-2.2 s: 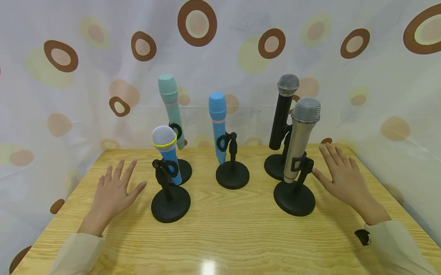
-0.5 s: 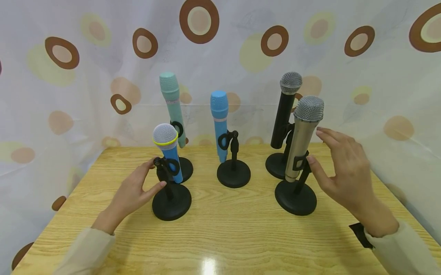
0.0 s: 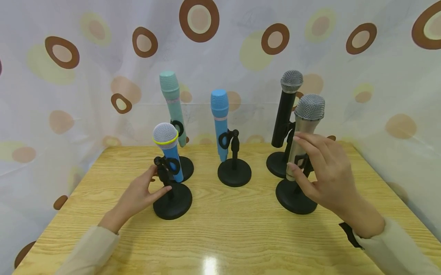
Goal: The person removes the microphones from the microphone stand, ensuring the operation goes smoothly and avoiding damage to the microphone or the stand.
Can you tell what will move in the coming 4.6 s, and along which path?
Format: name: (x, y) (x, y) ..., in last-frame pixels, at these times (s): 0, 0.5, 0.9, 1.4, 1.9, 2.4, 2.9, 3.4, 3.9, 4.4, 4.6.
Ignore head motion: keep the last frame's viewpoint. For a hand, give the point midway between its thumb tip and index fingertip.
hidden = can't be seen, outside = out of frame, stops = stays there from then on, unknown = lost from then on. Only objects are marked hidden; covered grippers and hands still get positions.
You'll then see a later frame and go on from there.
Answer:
blue microphone with white head and yellow ring: (170, 153) (170, 153) (170, 153) (170, 153) (170, 153) (179, 154) (191, 156) (198, 155) (199, 155) stops
left hand: (176, 175) (178, 179) (178, 179) (178, 179) (178, 179) (181, 179) (184, 180) stops
right hand: (295, 152) (267, 156) (248, 157) (226, 160) (216, 155) (209, 150) (204, 143) (207, 138) (208, 137) (211, 137) (213, 134)

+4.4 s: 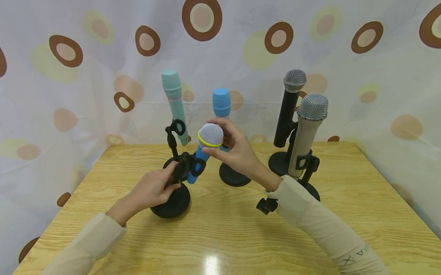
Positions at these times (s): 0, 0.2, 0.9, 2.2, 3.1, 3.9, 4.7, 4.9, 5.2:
blue microphone with white head and yellow ring: (202, 154) (203, 152) (226, 122) (225, 164) (212, 190) (207, 198) (207, 203) stops
black microphone stand with round base: (174, 184) (174, 183) (168, 180) (148, 168) (131, 163) (128, 165) stops
left hand: (188, 176) (188, 177) (181, 174) (158, 162) (142, 158) (139, 160) stops
right hand: (212, 136) (215, 133) (245, 104) (234, 141) (214, 162) (207, 168) (207, 175) stops

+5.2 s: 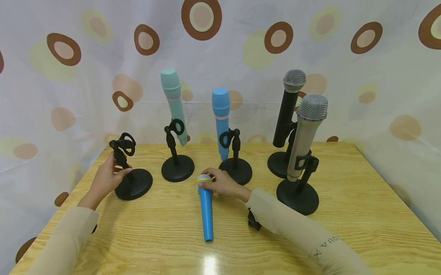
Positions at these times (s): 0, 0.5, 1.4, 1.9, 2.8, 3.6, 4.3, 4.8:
left hand: (137, 163) (136, 162) (131, 151) (133, 144) (151, 134) (169, 138) (176, 145) (180, 148)
right hand: (206, 178) (206, 178) (208, 177) (209, 175) (203, 157) (194, 134) (190, 114) (186, 107)

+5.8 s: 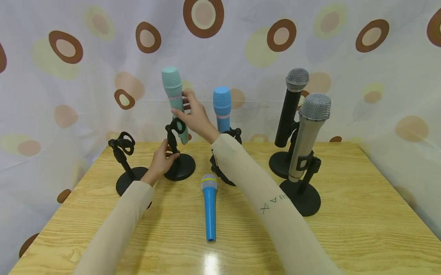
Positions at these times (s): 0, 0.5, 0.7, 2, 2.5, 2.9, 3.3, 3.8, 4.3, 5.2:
mint green microphone: (176, 105) (178, 106) (179, 104) (181, 98) (183, 98) (184, 96) (183, 94) (185, 91) (186, 90) (187, 86)
right hand: (182, 102) (183, 102) (184, 100) (186, 96) (188, 95) (189, 93) (188, 91) (189, 87) (191, 86) (192, 82)

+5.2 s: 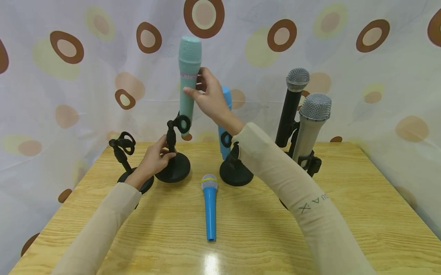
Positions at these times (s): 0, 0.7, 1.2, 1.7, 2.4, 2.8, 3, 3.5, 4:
mint green microphone: (187, 86) (190, 81) (200, 61) (198, 74) (186, 129) (188, 147) (190, 155) (194, 163) (194, 165)
right hand: (193, 82) (195, 77) (205, 59) (203, 72) (192, 117) (195, 135) (196, 141) (200, 148) (200, 151)

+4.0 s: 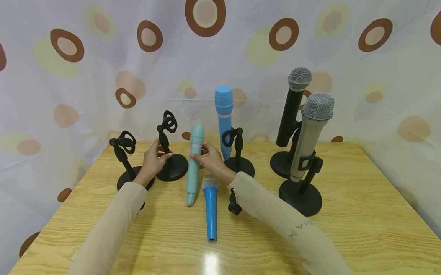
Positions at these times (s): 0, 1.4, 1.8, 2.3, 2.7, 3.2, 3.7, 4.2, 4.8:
mint green microphone: (194, 165) (199, 171) (199, 172) (201, 174) (200, 175) (200, 175) stops
left hand: (177, 149) (177, 150) (177, 150) (178, 150) (177, 149) (175, 146) (173, 141) (170, 137) (169, 131)
right hand: (201, 150) (206, 153) (206, 155) (206, 157) (206, 158) (205, 157) (204, 153) (203, 152) (204, 156)

